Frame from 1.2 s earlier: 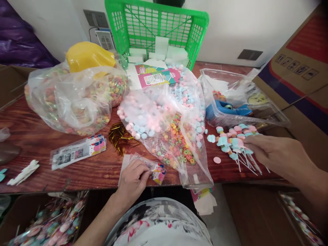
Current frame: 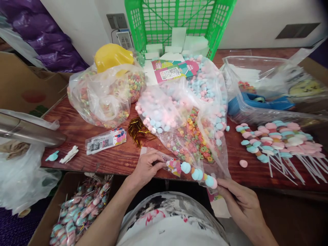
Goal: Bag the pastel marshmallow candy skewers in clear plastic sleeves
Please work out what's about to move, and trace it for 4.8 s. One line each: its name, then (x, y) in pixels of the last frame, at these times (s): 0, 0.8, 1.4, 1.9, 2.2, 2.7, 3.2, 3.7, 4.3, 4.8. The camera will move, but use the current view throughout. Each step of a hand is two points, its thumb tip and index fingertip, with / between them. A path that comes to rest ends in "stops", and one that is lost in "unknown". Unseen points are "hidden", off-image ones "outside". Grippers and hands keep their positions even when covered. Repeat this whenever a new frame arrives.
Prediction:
pastel marshmallow skewer: (199, 175) (193, 173) (182, 170) (178, 168) (173, 171) (172, 176) (175, 177) (174, 172) (174, 172) (163, 186)
clear printed plastic sleeve: (163, 162) (163, 161) (164, 161) (168, 165) (168, 168) (169, 176) (174, 177) (173, 173) (173, 173) (162, 188)
left hand: (166, 163)/(166, 165) (167, 164)/(167, 167) (163, 164)/(170, 157) (169, 166)/(171, 164) (168, 167)/(171, 165) (171, 172)/(172, 176) (178, 175)/(177, 178) (182, 172)/(179, 181) (173, 168)/(179, 163) (174, 177)/(174, 184)
right hand: (219, 188)/(213, 182) (222, 183)/(211, 179) (204, 178)/(196, 174) (201, 178)/(191, 172) (196, 180)/(188, 182) (185, 175)/(181, 181) (195, 171)/(190, 177) (189, 165)/(187, 172) (180, 168)/(178, 169) (179, 162)/(177, 168)

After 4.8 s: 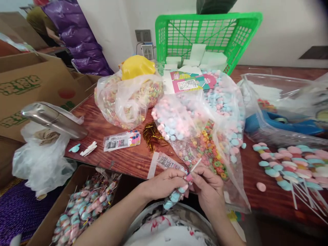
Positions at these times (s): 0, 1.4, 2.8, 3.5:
pastel marshmallow skewer: (178, 194) (167, 211) (163, 168) (178, 176)
clear printed plastic sleeve: (177, 195) (166, 213) (162, 169) (177, 177)
gold twist tie: hidden hidden (162, 159) (179, 167)
left hand: (189, 187)/(189, 194) (183, 202)/(176, 211) (167, 167)/(171, 173) (184, 171)/(184, 182)
right hand: (195, 172)/(192, 178) (186, 193)/(180, 195) (176, 174)/(160, 165) (186, 176)/(186, 180)

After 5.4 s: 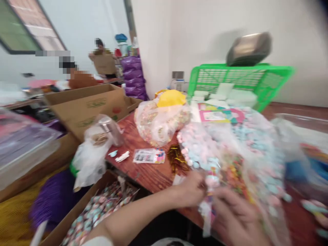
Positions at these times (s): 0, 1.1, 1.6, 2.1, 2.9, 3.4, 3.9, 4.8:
pastel marshmallow skewer: hidden hidden outside outside outside (325, 245) outside (216, 210)
clear printed plastic sleeve: (187, 190) (187, 190) (184, 188) (186, 188) (189, 192) (194, 196) (196, 197) (194, 200)
right hand: (212, 203)/(213, 213) (276, 242)/(261, 230) outside outside outside outside outside (248, 223)/(239, 218)

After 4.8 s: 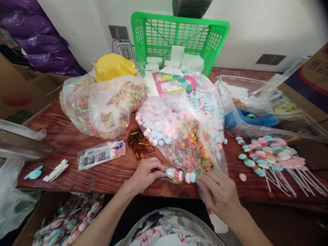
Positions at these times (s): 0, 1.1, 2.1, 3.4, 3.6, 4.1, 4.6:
pastel marshmallow skewer: (181, 176) (170, 177) (173, 188) (170, 184) (172, 187) (162, 191) hidden
clear printed plastic sleeve: (164, 174) (169, 178) (179, 191) (165, 189) (166, 193) (153, 200) hidden
left hand: (167, 174)/(165, 175) (174, 183)/(170, 182) (194, 216)/(179, 198) (169, 172)/(174, 184) (166, 173)/(173, 180) (170, 178)/(167, 190) (159, 192)/(158, 199)
right hand: (204, 180)/(198, 180) (194, 176)/(188, 180) (194, 186)/(188, 189) (175, 172)/(170, 173) (171, 172)/(166, 173) (185, 175)/(172, 173) (167, 182)/(162, 189)

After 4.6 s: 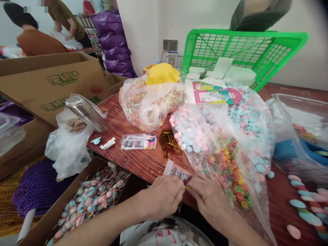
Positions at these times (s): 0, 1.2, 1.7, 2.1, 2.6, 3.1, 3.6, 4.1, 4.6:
pastel marshmallow skewer: hidden (157, 178) (177, 181) (195, 193) (193, 191) (195, 193) (195, 198) (203, 195) (201, 195)
clear printed plastic sleeve: hidden (156, 180) (176, 182) (194, 195) (192, 193) (194, 195) (194, 199) (202, 196) (201, 196)
gold twist tie: hidden (182, 156) (197, 169) (205, 185) (219, 184) (203, 185) (206, 187) (208, 184) (204, 184)
left hand: (183, 191)/(181, 198) (164, 164)/(165, 171) (185, 172)/(186, 181) (208, 183)/(208, 191) (206, 179)/(204, 188) (208, 183)/(208, 192) (210, 187)/(206, 195) (208, 187)/(211, 199) (212, 190)/(206, 206)
right hand: (193, 186)/(186, 190) (186, 161)/(185, 167) (201, 176)/(202, 182) (210, 189)/(211, 195) (222, 180)/(222, 186) (208, 190)/(204, 192) (207, 194)/(205, 200) (220, 200)/(211, 190) (215, 196)/(218, 195)

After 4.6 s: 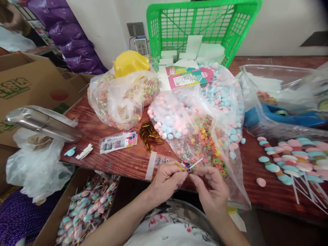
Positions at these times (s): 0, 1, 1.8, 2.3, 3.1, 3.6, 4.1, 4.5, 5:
pastel marshmallow skewer: (179, 178) (171, 215) (197, 229) (166, 176) hidden hidden hidden hidden hidden
clear printed plastic sleeve: (179, 180) (168, 213) (198, 233) (165, 176) hidden hidden hidden hidden hidden
gold twist tie: (181, 167) hidden hidden (173, 183) hidden hidden hidden hidden hidden
pastel marshmallow skewer: hidden hidden hidden hidden hidden (287, 163) (289, 163) (255, 168) (215, 172)
clear printed plastic sleeve: (164, 162) (164, 162) hidden hidden (171, 164) (172, 157) (172, 158) (173, 158) (172, 163)
left hand: (187, 172)/(184, 187) (202, 236)/(187, 233) (192, 176)/(181, 193) (170, 183)/(180, 173) (173, 175)/(179, 171) (175, 156)/(178, 156) (175, 163)/(178, 162) (174, 162)/(176, 164) (172, 163)/(168, 165)
right hand: (192, 175)/(195, 174) (200, 231)/(194, 230) (186, 173)/(188, 182) (172, 178)/(174, 182) (197, 193)/(187, 192) (303, 180)/(301, 180) (304, 179)/(297, 177) (287, 195)/(286, 189) (243, 192)/(239, 189)

